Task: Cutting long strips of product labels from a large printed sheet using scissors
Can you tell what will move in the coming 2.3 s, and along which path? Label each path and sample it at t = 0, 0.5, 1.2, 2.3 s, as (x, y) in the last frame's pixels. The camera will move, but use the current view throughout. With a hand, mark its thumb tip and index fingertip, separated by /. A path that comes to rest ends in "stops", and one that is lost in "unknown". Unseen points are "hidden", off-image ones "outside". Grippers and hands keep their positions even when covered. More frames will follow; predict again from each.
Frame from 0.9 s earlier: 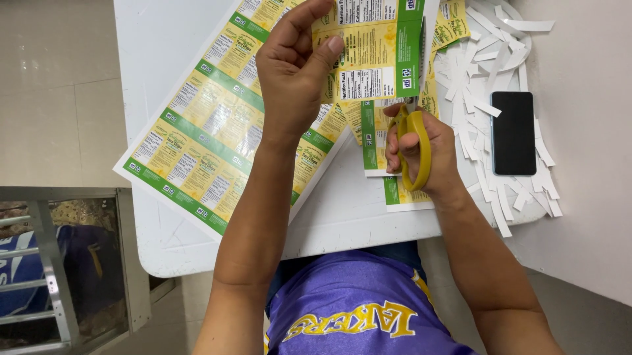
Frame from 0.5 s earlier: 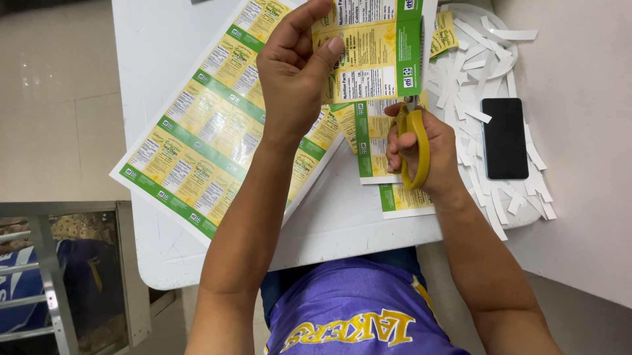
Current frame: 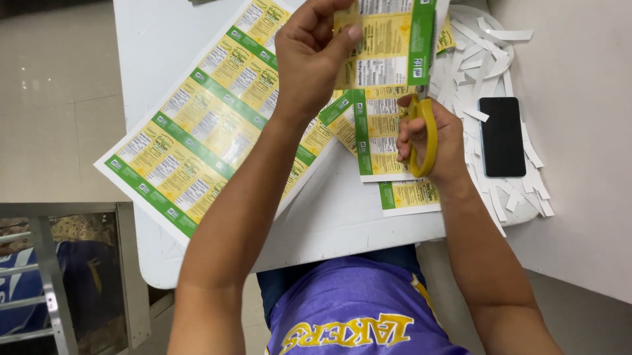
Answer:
yellow-handled scissors: (423, 108) (433, 140) (406, 144) (397, 135)
strip of yellow and green product labels: (385, 37) (381, 73) (354, 89) (343, 86)
left hand: (359, 32)/(354, 9) (357, 90)/(352, 61) (333, 107)/(325, 75) (324, 103)/(315, 71)
right hand: (403, 120)/(399, 111) (428, 161)/(404, 146) (400, 158)/(380, 142) (387, 152)/(376, 140)

